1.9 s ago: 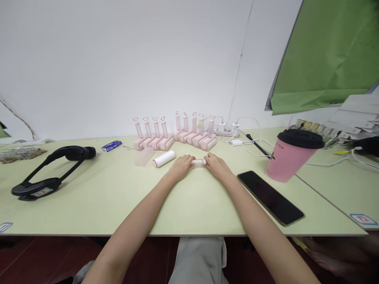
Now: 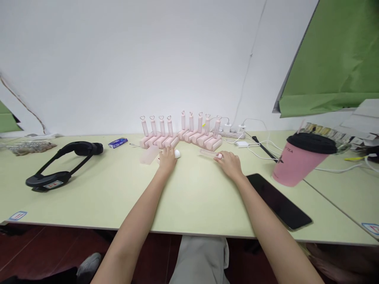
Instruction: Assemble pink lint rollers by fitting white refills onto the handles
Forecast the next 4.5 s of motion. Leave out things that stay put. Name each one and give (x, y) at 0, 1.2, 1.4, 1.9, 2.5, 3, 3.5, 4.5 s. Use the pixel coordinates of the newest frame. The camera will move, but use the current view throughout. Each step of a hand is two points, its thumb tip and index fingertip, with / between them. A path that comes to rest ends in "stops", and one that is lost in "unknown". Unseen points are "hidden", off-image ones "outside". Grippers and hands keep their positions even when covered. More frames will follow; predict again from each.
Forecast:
pink lint roller handle: (211, 155) (230, 163) stops
white lint refill roll: (174, 155) (201, 159) (202, 159) (201, 160) (184, 157) (190, 154) (194, 152) (200, 153)
pink roller frame: hidden (206, 157) (208, 156) (207, 155) (205, 165) (215, 161) (215, 161) hidden
left hand: (177, 158)/(174, 149) (204, 163)/(202, 153) (205, 163)/(204, 153) (205, 164)/(205, 154) (182, 145)/(183, 145) (183, 146)/(187, 146) (187, 150)/(186, 149) (193, 154)/(187, 151)
right hand: (216, 158)/(218, 157) (206, 155)/(200, 151) (207, 155)/(202, 152) (206, 157)/(201, 152) (215, 157)/(211, 154) (193, 164)/(194, 150) (209, 157)/(209, 145) (212, 155)/(208, 146)

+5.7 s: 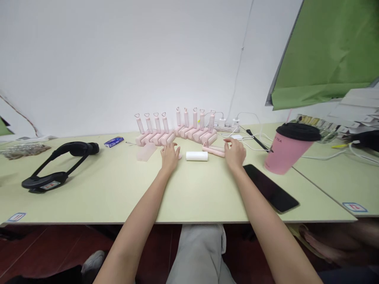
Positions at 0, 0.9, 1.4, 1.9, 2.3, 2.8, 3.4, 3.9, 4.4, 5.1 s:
white lint refill roll: (197, 156) (195, 149) (197, 154) (196, 155) (201, 154) (203, 151) (201, 152) (196, 147) (171, 151) (167, 150)
pink roller frame: (214, 151) (217, 153) (217, 153) (217, 153) (217, 153) (217, 153) (217, 153) (217, 153) (210, 151) (193, 152)
round pink end cap: hidden (209, 141) (201, 147) (197, 148) (206, 145) hidden hidden hidden hidden hidden
round pink end cap: (179, 156) (177, 156) (177, 156) (177, 156) (177, 156) (188, 149) (196, 150) (193, 142) hidden hidden
left hand: (179, 148)/(177, 146) (196, 156)/(190, 142) (200, 161)/(198, 145) (201, 160)/(196, 146) (192, 153)/(193, 140) (191, 149)/(185, 138) (201, 155)/(196, 144) (194, 153)/(194, 138) (168, 147)/(162, 149) (185, 147)/(188, 145)
right hand: (227, 144)/(224, 141) (210, 144)/(214, 134) (201, 149)/(202, 142) (198, 151)/(196, 146) (204, 147)/(208, 144) (210, 146)/(208, 145) (206, 148)/(199, 150) (201, 150)/(197, 153) (219, 152)/(218, 147) (204, 155)/(203, 153)

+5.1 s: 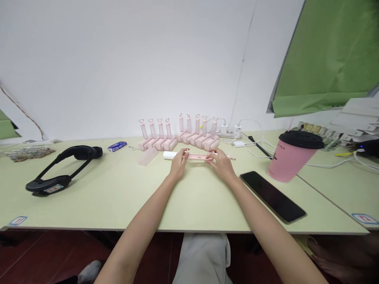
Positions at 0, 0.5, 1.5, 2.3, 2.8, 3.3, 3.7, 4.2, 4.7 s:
white lint refill roll: (170, 155) (170, 155) (201, 156) (201, 159) (199, 153) (200, 152) (201, 156) (199, 161) (196, 157)
pink roller frame: (198, 158) (153, 145) (192, 161) (197, 167) (193, 161) (200, 160) (206, 162) (207, 164) (204, 169)
left hand: (188, 153)/(191, 151) (145, 146)/(147, 146) (189, 158)/(191, 153) (191, 157)/(193, 155) (193, 158)/(190, 149) (194, 157)/(191, 148) (200, 165)/(194, 152) (204, 170)/(205, 151) (204, 164)/(197, 150)
right hand: (206, 161)/(206, 159) (180, 163)/(185, 148) (209, 159)/(206, 150) (209, 155)/(208, 158) (208, 150)/(208, 147) (207, 150)/(208, 140) (205, 155)/(204, 144) (197, 162)/(200, 147) (203, 154)/(198, 150)

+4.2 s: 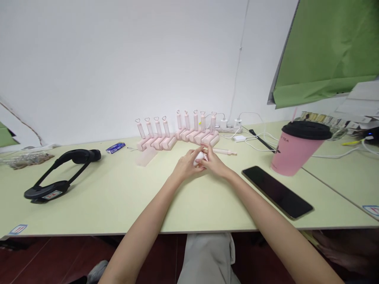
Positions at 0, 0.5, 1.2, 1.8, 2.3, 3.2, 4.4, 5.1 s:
pink lint roller handle: (224, 151) (224, 151) (224, 151) (224, 151) (224, 151) (203, 157) (206, 165) (200, 165)
white lint refill roll: (198, 159) (194, 155) (203, 159) (203, 159) (203, 156) (181, 156) (190, 158) (181, 162)
pink roller frame: (203, 164) (196, 168) (203, 173) (206, 172) (206, 169) (187, 156) (195, 164) (188, 164)
left hand: (204, 167)/(204, 148) (204, 161)/(196, 147) (209, 167)/(203, 156) (213, 166)/(194, 147) (211, 161)/(195, 145) (184, 147)/(184, 148) (196, 155)/(191, 152) (147, 155)/(140, 150)
right hand: (197, 160)/(199, 144) (202, 152)/(197, 147) (209, 151)/(203, 152) (210, 147)/(204, 152) (217, 143)/(207, 144) (204, 159)/(204, 154) (207, 162)/(208, 170) (199, 168)/(200, 163)

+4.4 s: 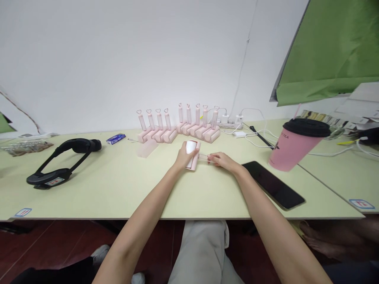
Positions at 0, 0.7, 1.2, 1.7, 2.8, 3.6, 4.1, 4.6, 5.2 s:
pink lint roller handle: (207, 159) (201, 158) (204, 154) (206, 154) (207, 153) (179, 126) (177, 120) (170, 120) (164, 118)
white lint refill roll: (191, 151) (182, 154) (186, 147) (189, 147) (190, 148) (179, 141) hidden hidden hidden
pink roller frame: (195, 157) (189, 157) (192, 151) (194, 151) (197, 150) (184, 140) (179, 134) (174, 133) (166, 132)
translucent pink roller cover: (147, 148) (149, 146) (180, 142) (182, 146) (189, 148) (179, 143) (176, 135) (170, 134) (162, 134)
left hand: (198, 148)/(192, 145) (148, 146)/(142, 142) (179, 143)/(177, 139) (184, 144)/(182, 139) (198, 161)/(192, 139) (179, 141)/(177, 137) (181, 136)/(169, 128) (173, 135)/(164, 131) (192, 129)/(186, 122)
right hand: (208, 156)/(208, 163) (200, 161)/(200, 157) (202, 157)/(202, 154) (205, 155)/(205, 152) (205, 156)/(207, 148) (206, 148)/(201, 149) (207, 145)/(201, 151) (205, 148)/(200, 153) (206, 148)/(202, 152)

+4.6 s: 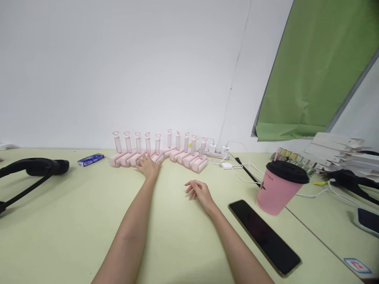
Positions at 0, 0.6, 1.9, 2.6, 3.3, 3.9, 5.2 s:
pink lint roller handle: (158, 144) (150, 142) stops
pink roller frame: (159, 159) (150, 158) stops
translucent pink roller cover: (155, 159) (145, 160) stops
pink lint roller handle: (169, 139) (169, 139) (192, 184) (190, 187) (189, 187) (190, 178) (185, 183)
translucent pink roller cover: (167, 153) (169, 153) hidden (120, 184) stops
white lint refill roll: hidden hidden (177, 181) (173, 183) (177, 180) (156, 176) (147, 181)
pink roller frame: hidden hidden (184, 183) (180, 185) (183, 188) (160, 177) (160, 180)
left hand: (159, 161)/(149, 155) (179, 157)/(173, 149) unknown
right hand: (191, 181)/(185, 186) (192, 181)/(187, 185) (191, 190)/(191, 184) (188, 191)/(188, 186) (191, 189)/(192, 192) (196, 188)/(189, 179) (189, 189)/(190, 196)

